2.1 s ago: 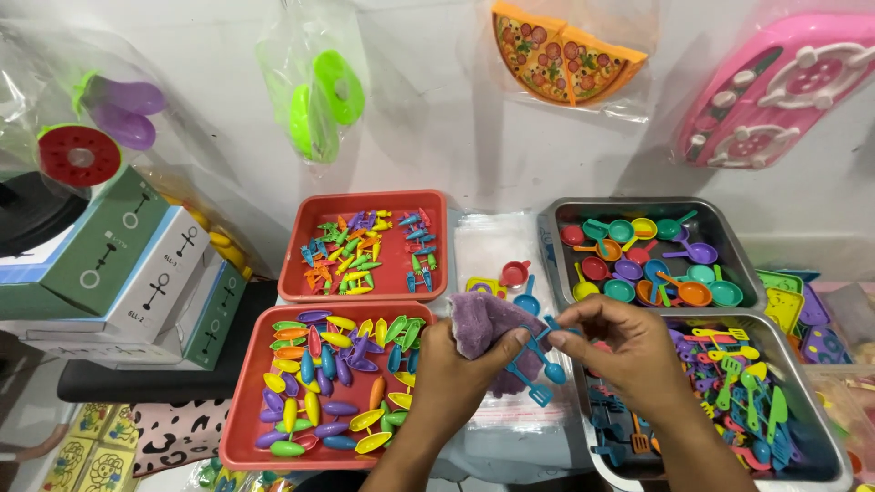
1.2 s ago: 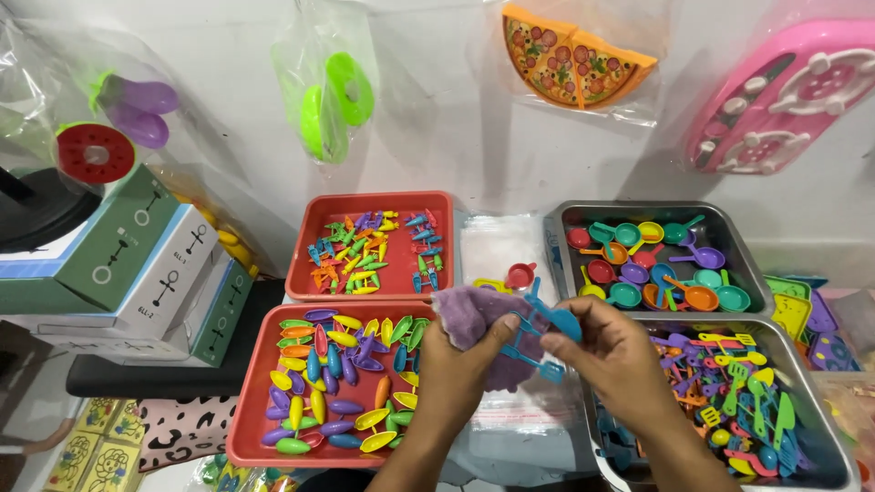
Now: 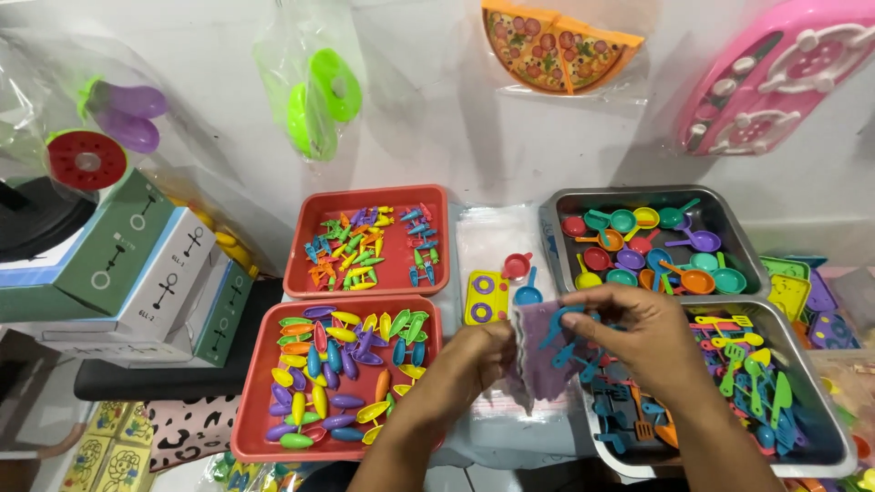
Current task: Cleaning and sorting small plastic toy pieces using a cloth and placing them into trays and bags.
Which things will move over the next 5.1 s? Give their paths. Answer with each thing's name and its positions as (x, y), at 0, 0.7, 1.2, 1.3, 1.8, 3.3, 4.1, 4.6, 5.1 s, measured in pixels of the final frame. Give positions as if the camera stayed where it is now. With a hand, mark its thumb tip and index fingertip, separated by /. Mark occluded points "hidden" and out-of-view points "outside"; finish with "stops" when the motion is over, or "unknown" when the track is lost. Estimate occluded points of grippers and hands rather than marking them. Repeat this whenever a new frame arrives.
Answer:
purple and grey cloth: (541, 353) (537, 363) (522, 364) (524, 358) (527, 339) (534, 352) (539, 347) (525, 345) (500, 322)
blue toy utensil set: (571, 344) (573, 365) (554, 385) (553, 385) (551, 372) (561, 325) (561, 280) (536, 279) (540, 281)
left hand: (507, 339)/(520, 357) (536, 353)/(539, 338) (524, 336)/(521, 346) (525, 335)/(523, 345) (524, 346)/(532, 328) (528, 332)/(530, 319) (515, 317)/(530, 309) (509, 318)/(523, 319) (475, 305)/(497, 310)
right hand: (570, 326)/(566, 302) (559, 333)/(551, 318) (553, 352)/(526, 326) (554, 354)/(528, 327) (552, 340)/(537, 317) (573, 311)/(566, 292) (577, 307)/(573, 303) (563, 323)/(556, 308) (558, 327)/(558, 317)

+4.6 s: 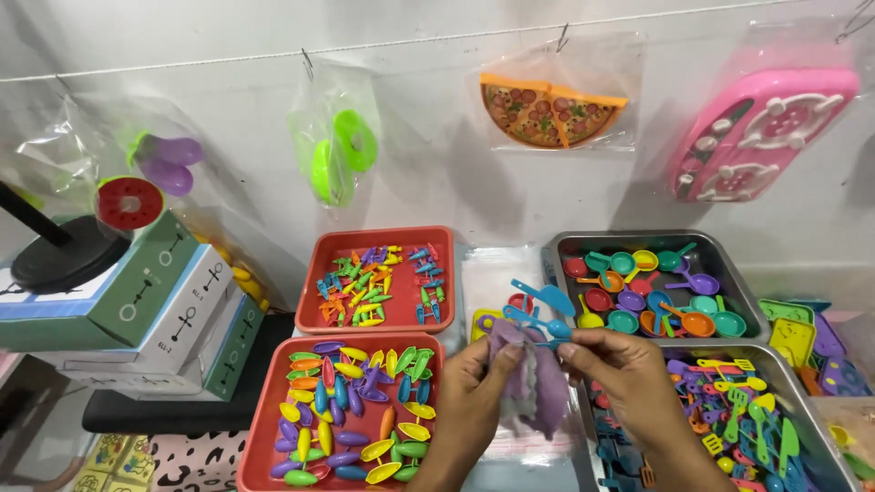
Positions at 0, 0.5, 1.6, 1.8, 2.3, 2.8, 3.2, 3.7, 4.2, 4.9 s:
purple and grey cloth: (530, 377) (507, 355) (540, 396) (553, 394) (567, 396) (513, 357) (549, 377) (531, 375) stops
blue toy utensil set: (541, 313) (546, 315) (580, 408) (585, 376) (580, 361) (624, 318) (565, 346) (538, 336) (524, 335) (555, 331)
left hand: (515, 350)/(529, 352) (482, 338)/(503, 342) (554, 391)/(547, 397) (542, 383)/(556, 369) (564, 386)/(567, 369) (491, 354)/(512, 347) (493, 361)/(533, 356) (526, 373)/(527, 348) (530, 372)/(530, 356) (537, 371)/(533, 354)
right hand: (569, 357)/(561, 342) (564, 360)/(563, 351) (576, 366)/(565, 350) (594, 346)/(584, 336) (596, 330)/(590, 317) (640, 319)/(644, 287) (579, 339)/(586, 306) (564, 368)/(557, 332) (565, 375)/(562, 367) (584, 341)/(578, 329)

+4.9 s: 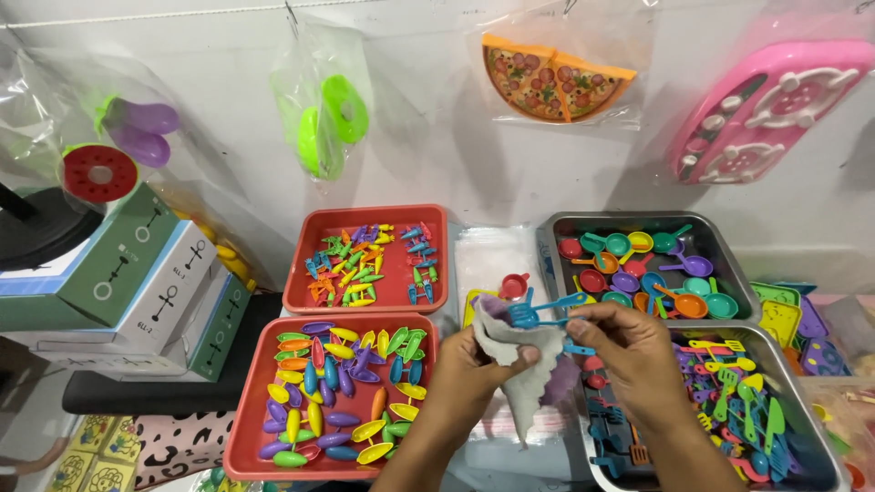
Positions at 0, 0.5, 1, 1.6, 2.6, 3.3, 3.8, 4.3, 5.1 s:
purple and grey cloth: (525, 364) (519, 360) (518, 359) (437, 313) (524, 337) (577, 334) (529, 336) (565, 388) (586, 341)
blue toy utensil set: (550, 317) (527, 302) (514, 314) (508, 365) hidden hidden hidden hidden (538, 360)
left hand: (531, 357)/(527, 340) (525, 352)/(526, 342) (521, 351)/(524, 348) (379, 294)/(417, 274) (477, 321)/(507, 339) (513, 341)/(530, 353) (515, 339)/(536, 352) (529, 377)/(526, 369) (411, 244)/(405, 216)
right hand: (579, 328)/(573, 315) (566, 342)/(558, 326) (562, 343)/(552, 337) (540, 355)/(534, 352) (510, 399)/(513, 354) (622, 304)/(624, 294) (527, 378)/(529, 353) (569, 399)/(555, 365) (586, 339)/(581, 324)

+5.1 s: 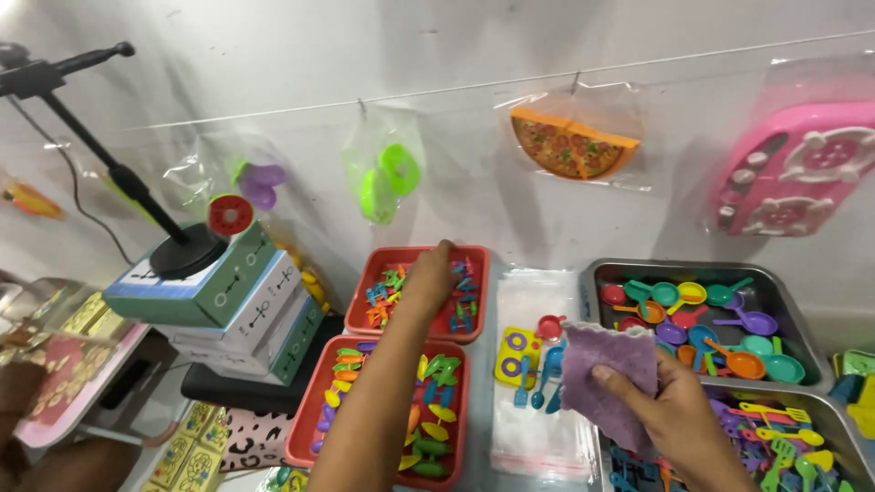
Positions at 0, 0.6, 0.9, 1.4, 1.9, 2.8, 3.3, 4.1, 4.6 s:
purple and grey cloth: (608, 379) (611, 368) (560, 383) (578, 383) (560, 365) (554, 382) (554, 382) (580, 377) (564, 384)
small blue toy piece: (459, 269) (535, 361) (523, 369) (520, 362) hidden hidden hidden (537, 361) (549, 358)
left hand: (454, 277)/(451, 252) (537, 366)/(527, 351) (543, 385)/(542, 359) (536, 382)/(542, 360) (532, 380)/(537, 357) (539, 398)/(539, 355) (535, 393)/(533, 350) (537, 383)/(533, 347) (540, 382)/(543, 359)
right hand: (607, 376)/(605, 362) (604, 369)/(605, 360) (584, 387)/(567, 354) (639, 387)/(596, 357) (569, 392)/(568, 358) (564, 383)/(562, 382) (572, 385)/(563, 361) (609, 361)/(586, 358) (567, 386)/(567, 365)

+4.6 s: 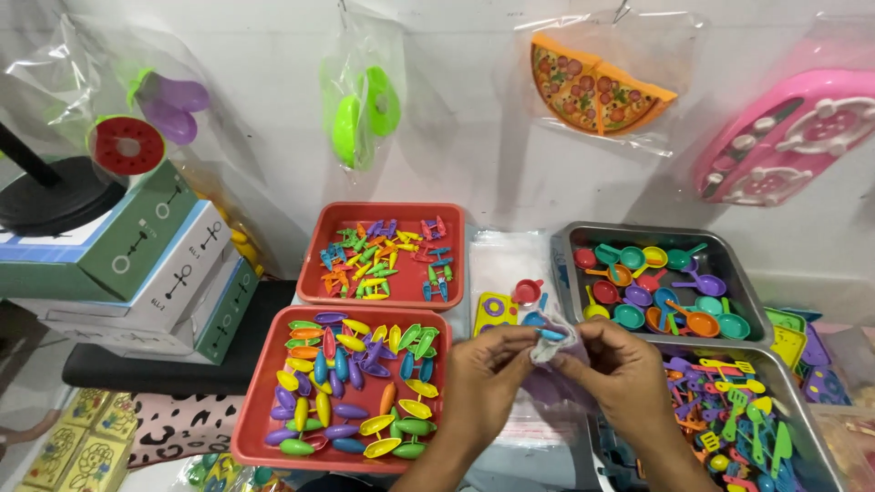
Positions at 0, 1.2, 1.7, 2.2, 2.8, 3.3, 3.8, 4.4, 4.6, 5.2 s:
purple and grey cloth: (555, 361) (557, 381) (558, 367) (611, 316) (622, 345) (594, 366) (601, 345) (590, 334) (595, 331) (590, 356)
small blue toy piece: (550, 335) (561, 341) (559, 346) (501, 320) (504, 312) stops
small purple toy eggplant piece: hidden hidden hidden hidden hidden hidden hidden hidden (381, 377) (572, 443)
left hand: (538, 360)/(541, 336) (536, 362)/(541, 336) (537, 358)/(539, 332) (500, 340)/(501, 311) (389, 357)/(383, 330) (339, 403)/(326, 378) (343, 384)/(323, 349) (341, 389)/(347, 363) (375, 397)/(378, 355) (568, 359)/(569, 348)
right hand: (559, 363)/(559, 341) (553, 366)/(547, 348) (552, 374)/(556, 355) (715, 315)/(633, 284) (655, 322)/(638, 297) (614, 331)/(598, 308) (649, 305)/(625, 297) (612, 332)/(604, 313) (612, 331)/(609, 311) (579, 364)/(583, 332)

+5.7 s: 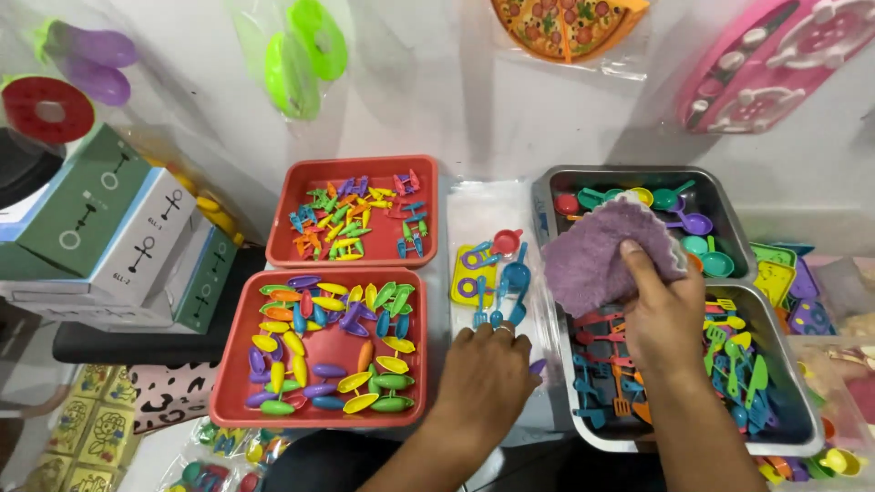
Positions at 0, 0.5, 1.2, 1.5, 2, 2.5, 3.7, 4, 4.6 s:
purple and grey cloth: (608, 256) (610, 260) (508, 302) (521, 306) (539, 328) (538, 325) (543, 315) (564, 289) (551, 301)
small purple toy eggplant piece: (536, 368) (531, 336) (485, 296) (508, 301) hidden hidden (492, 295) (494, 279) (516, 289)
left hand: (532, 373)/(518, 350) (537, 352)/(523, 328) (504, 313)/(498, 289) (517, 316)/(502, 300) (508, 315)/(519, 298) (513, 323)/(524, 303) (506, 311)/(504, 297) (499, 303)/(494, 286) (515, 319)/(524, 308)
right hand: (633, 253)/(634, 234) (631, 256)/(629, 238) (532, 317)/(525, 275) (532, 330)/(520, 295) (531, 331)/(532, 320) (541, 311)/(528, 297) (549, 305)/(537, 291) (593, 266)/(565, 266) (547, 309)/(542, 285)

